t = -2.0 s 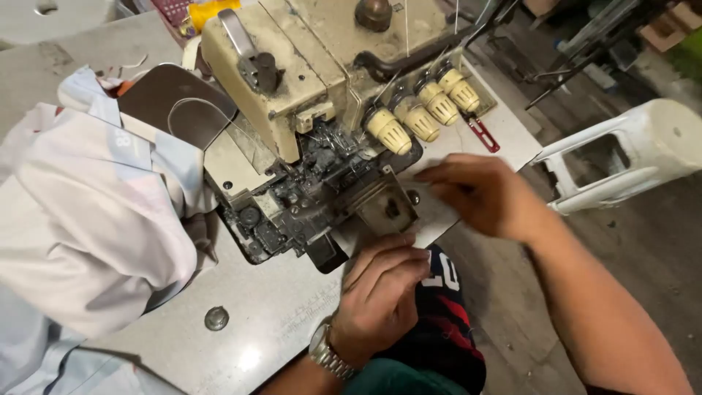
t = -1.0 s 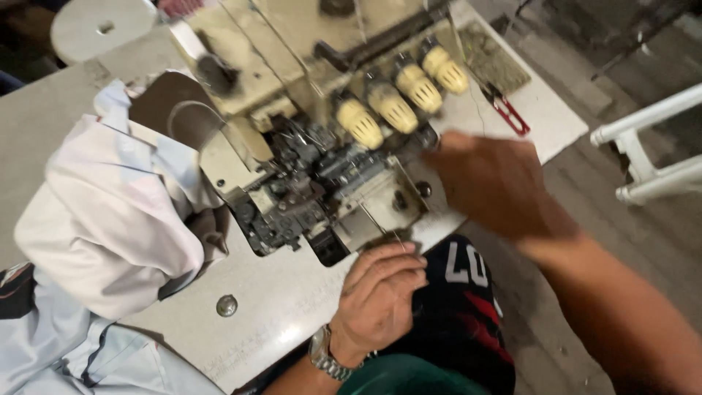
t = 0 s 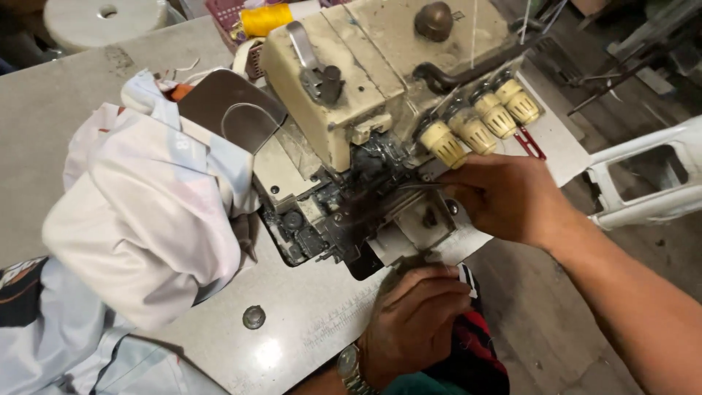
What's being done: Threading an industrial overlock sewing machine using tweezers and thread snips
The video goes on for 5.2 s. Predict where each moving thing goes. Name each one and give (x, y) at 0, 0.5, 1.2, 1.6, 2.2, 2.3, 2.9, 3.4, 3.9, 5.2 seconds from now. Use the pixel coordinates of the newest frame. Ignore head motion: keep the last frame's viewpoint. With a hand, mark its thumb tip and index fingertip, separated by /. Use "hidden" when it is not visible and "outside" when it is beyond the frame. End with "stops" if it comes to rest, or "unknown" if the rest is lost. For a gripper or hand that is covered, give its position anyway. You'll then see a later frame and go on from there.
metal tweezers: (428, 184) (429, 187) (437, 184) (479, 183) (434, 193) (431, 192) (444, 203) (417, 195) hidden (453, 204)
right hand: (460, 190)/(440, 183) (434, 188)/(420, 180) (460, 183)/(434, 183) (499, 188)/(483, 181) (440, 191)/(432, 185) (438, 191)/(429, 186) (449, 210)/(435, 198) (441, 199)/(413, 191) (438, 202)/(410, 196) (443, 208)/(438, 200)

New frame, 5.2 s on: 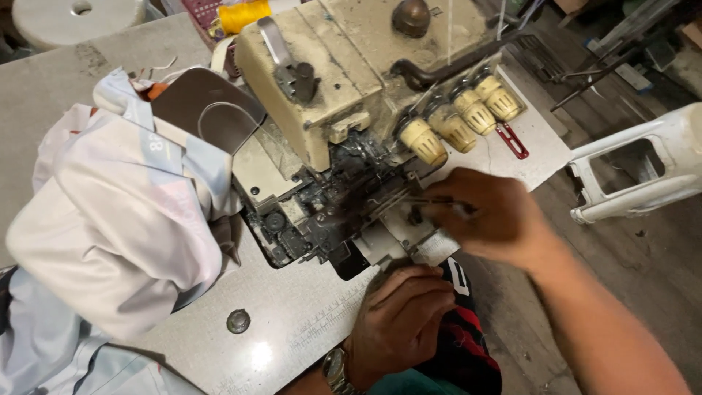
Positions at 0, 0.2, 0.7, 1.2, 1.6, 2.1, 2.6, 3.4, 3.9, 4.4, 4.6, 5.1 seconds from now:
metal tweezers: (437, 202) (399, 209) (397, 216) (470, 229) (479, 231) (482, 265) (467, 275) (469, 338) (490, 298) (500, 279) (522, 265) (516, 265)
white thread: hidden hidden (423, 261) (441, 262) (446, 261) (437, 266) (401, 255) (470, 259) (451, 271) (450, 286) (459, 281) (453, 268)
left hand: (442, 302)/(452, 299) (444, 303)/(450, 299) (442, 299)/(451, 300) (458, 299)/(463, 296) (461, 296)/(467, 293) (448, 303)/(451, 302) (414, 308)/(411, 303) (483, 298)/(487, 298) (469, 296)/(486, 306) (471, 314)/(485, 325) (482, 318)/(494, 322) (490, 317)/(492, 313)
right hand: (426, 206)/(422, 198) (405, 207)/(386, 195) (413, 217)/(402, 207) (469, 233)/(459, 228) (465, 232)/(463, 231) (461, 270)/(461, 266) (451, 285)/(452, 282) (470, 356)/(475, 362) (465, 358)/(465, 362) (497, 289)/(489, 286) (516, 276)/(501, 277) (515, 276)/(493, 268)

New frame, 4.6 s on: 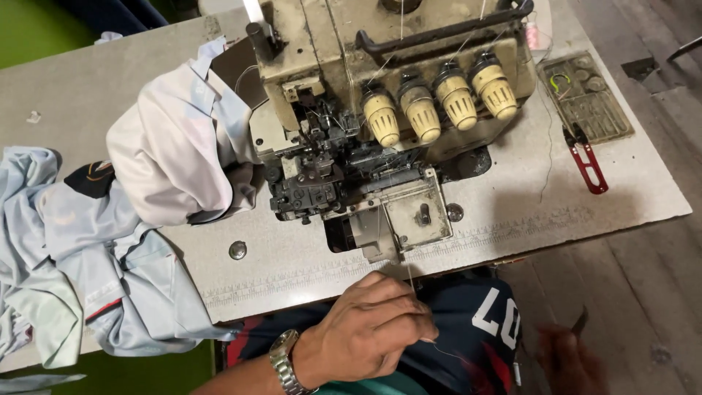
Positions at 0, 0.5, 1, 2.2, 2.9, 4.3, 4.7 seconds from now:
metal tweezers: (578, 326) (558, 318) (547, 322) (468, 303) (417, 260) (411, 257) (449, 235)
white thread: (410, 276) (401, 259) (402, 238) (391, 212) (387, 214) (379, 211) (403, 196)
left hand: (415, 320)/(432, 332) (410, 316)/(430, 320) (412, 280)/(417, 278) (392, 243)/(398, 232) (386, 244)/(393, 232) (385, 243)/(391, 230) (364, 233)/(378, 207)
right hand: (563, 336)/(545, 330) (551, 329)/(529, 311) (553, 326)/(527, 304) (470, 312)/(449, 306) (424, 278)/(421, 264) (415, 265)/(412, 251) (452, 246)/(444, 244)

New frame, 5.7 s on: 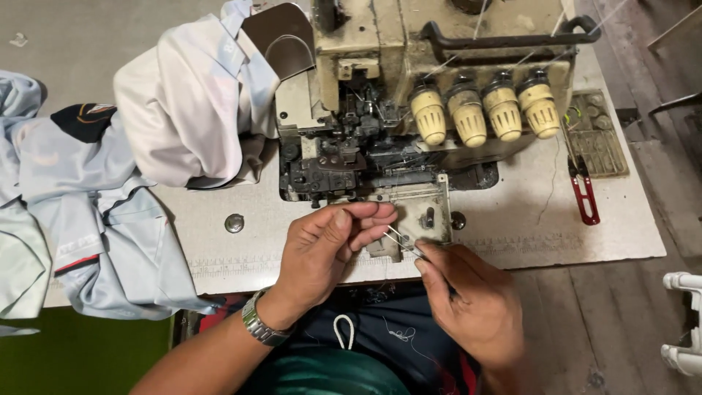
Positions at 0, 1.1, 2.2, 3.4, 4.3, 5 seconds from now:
metal tweezers: (412, 248) (418, 264) (476, 304) (347, 300) (350, 300) (361, 287)
white thread: (393, 219) (386, 212) hidden (359, 226) stops
left hand: (348, 217)/(377, 209) (382, 259)/(398, 224) (343, 281)/(359, 280) (301, 250)/(353, 217) (296, 239)/(351, 221) (296, 243)/(353, 224)
right hand: (422, 263)/(420, 245) (435, 279)/(424, 265) (477, 324)/(473, 298) (358, 318)/(356, 294) (365, 313)/(359, 297) (384, 301)/(368, 292)

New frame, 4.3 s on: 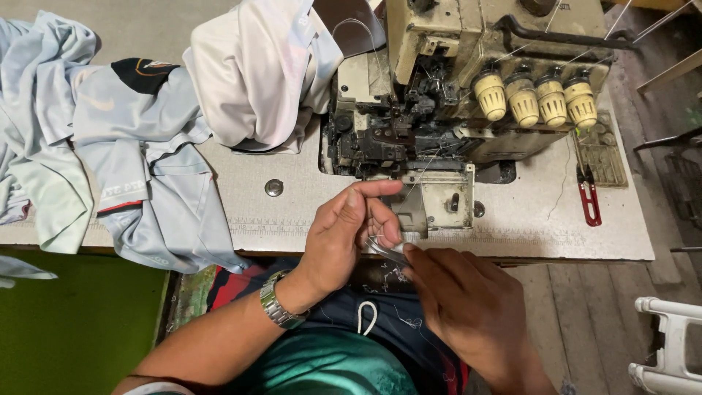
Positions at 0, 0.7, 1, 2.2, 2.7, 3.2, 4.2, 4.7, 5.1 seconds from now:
metal tweezers: (395, 256) (404, 247) (418, 254) (439, 229) (470, 169) (509, 166) (451, 164) stops
white thread: (410, 189) (412, 187) (407, 188) (416, 181) (430, 179) (439, 171) (436, 180) stops
left hand: (358, 193)/(400, 188) (356, 197)/(402, 190) (344, 183)/(394, 192) (379, 208)/(405, 191) (380, 203)/(387, 193) (377, 218)/(385, 212) (388, 220)/(393, 214) stops
right hand: (407, 269)/(405, 253) (424, 260)/(410, 252) (445, 264)/(430, 251) (461, 238)/(448, 235) (491, 172)/(487, 198) (535, 168)/(517, 175) (468, 171)/(463, 162) (466, 174)/(461, 163) (462, 178)/(459, 164)

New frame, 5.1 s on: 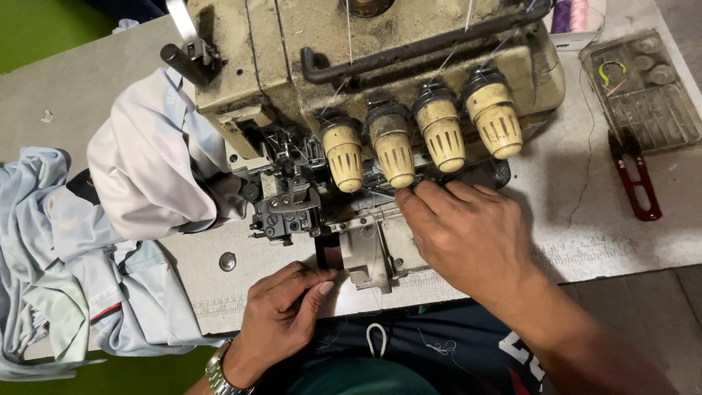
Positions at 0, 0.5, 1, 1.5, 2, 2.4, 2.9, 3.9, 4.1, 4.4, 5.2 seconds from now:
metal tweezers: (386, 194) (385, 196) (385, 195) (387, 196) (384, 197) (380, 196) (373, 201) (364, 311) (408, 281) (416, 280) (370, 282)
white thread: (373, 219) (373, 220) (373, 222) (374, 223) (373, 224) (370, 225) hidden hidden (325, 240) (339, 248) (341, 240)
left hand: (328, 284)/(336, 273) (328, 285)/(335, 273) (327, 286)/(336, 274) (326, 286)/(336, 273) (326, 287)/(336, 275) (325, 288)/(335, 275) (323, 290)/(334, 279) (338, 284)/(348, 273) (317, 309)/(340, 295) (337, 288)/(351, 290) (359, 277)/(370, 268)
right hand: (412, 206)/(400, 193) (413, 204)/(400, 191) (410, 212)/(396, 191) (412, 214)/(399, 193) (414, 207)/(400, 191) (412, 203)/(395, 190) (395, 206)/(392, 195) (386, 313)/(376, 297) (419, 298)/(409, 284) (425, 297)/(417, 275) (391, 291)/(385, 281)

